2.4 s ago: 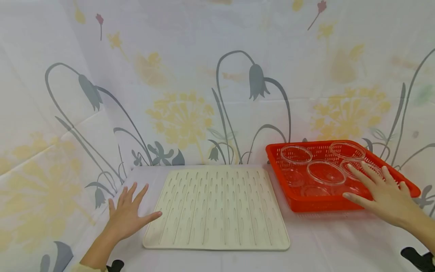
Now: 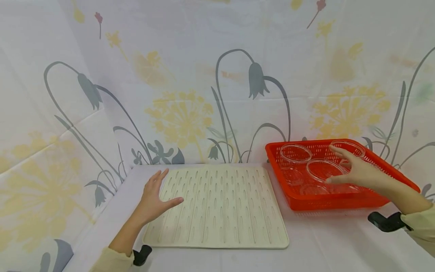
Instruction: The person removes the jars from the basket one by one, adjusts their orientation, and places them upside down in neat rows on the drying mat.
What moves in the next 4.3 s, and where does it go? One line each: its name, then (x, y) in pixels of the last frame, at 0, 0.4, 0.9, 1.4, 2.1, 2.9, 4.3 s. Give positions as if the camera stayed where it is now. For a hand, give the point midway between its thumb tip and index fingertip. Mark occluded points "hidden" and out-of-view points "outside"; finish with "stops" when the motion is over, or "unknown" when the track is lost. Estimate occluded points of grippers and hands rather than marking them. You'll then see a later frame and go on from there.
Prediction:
clear plastic jar: (321, 181) (321, 181) (313, 182) (308, 181) (307, 174) (302, 163) (287, 158)
right hand: (328, 163) (326, 162) (320, 164) (315, 173) (312, 163) (304, 150) (282, 148)

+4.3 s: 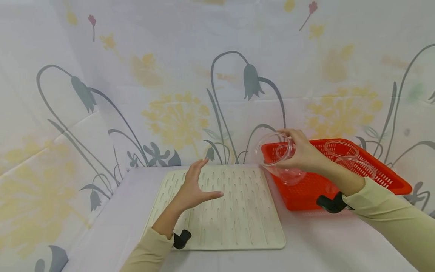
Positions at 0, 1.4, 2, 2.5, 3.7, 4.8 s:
clear plastic jar: (282, 159) (253, 165) (244, 172) (244, 172) (245, 170) (239, 169)
right hand: (277, 149) (250, 162) (242, 171) (243, 170) (263, 169) (252, 165)

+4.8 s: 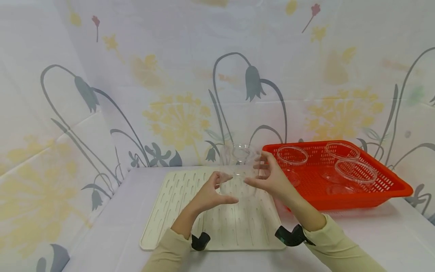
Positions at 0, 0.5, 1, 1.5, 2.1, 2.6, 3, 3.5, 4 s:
clear plastic jar: (241, 169) (240, 171) (235, 168) (229, 166) (219, 167) (212, 171) (209, 173) (201, 176) (191, 171)
left hand: (234, 189) (230, 187) (213, 193) (196, 196) (174, 199) (160, 206) (153, 217) stops
right hand: (253, 165) (251, 168) (243, 164) (238, 164) (228, 166) (221, 170) (216, 171) (208, 171) (199, 166)

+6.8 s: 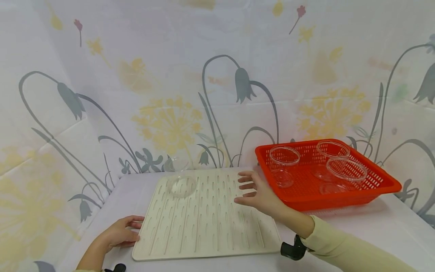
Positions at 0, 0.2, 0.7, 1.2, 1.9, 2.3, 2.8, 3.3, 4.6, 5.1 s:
clear plastic jar: (283, 167) (283, 167) (283, 167) (283, 167) (283, 167) (283, 167) (283, 167) (283, 167) (284, 159) (288, 155)
right hand: (237, 186) (245, 183) (264, 173) (278, 158) (286, 144) (288, 142) (291, 145) (290, 159) (290, 149) (294, 147)

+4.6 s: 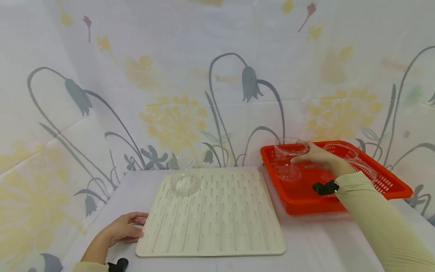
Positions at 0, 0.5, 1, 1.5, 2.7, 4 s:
clear plastic jar: (290, 160) (295, 157) (297, 154) (294, 153) (282, 160) (262, 170)
left hand: (148, 225) (149, 224) (151, 216) (166, 206) (199, 189) (222, 182)
right hand: (296, 150) (301, 148) (304, 143) (298, 143) (282, 150) (260, 164)

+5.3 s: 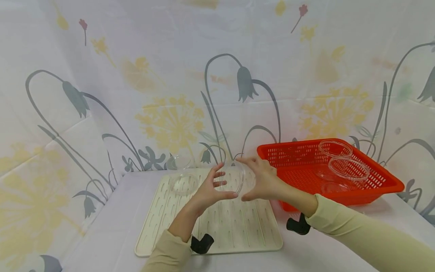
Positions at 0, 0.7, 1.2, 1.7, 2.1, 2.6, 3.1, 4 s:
left hand: (232, 176) (229, 174) (225, 175) (220, 173) (219, 172) (221, 176) (224, 183) (222, 187)
right hand: (239, 179) (242, 178) (252, 175) (258, 175) (255, 181) (256, 176) (262, 165) (247, 166)

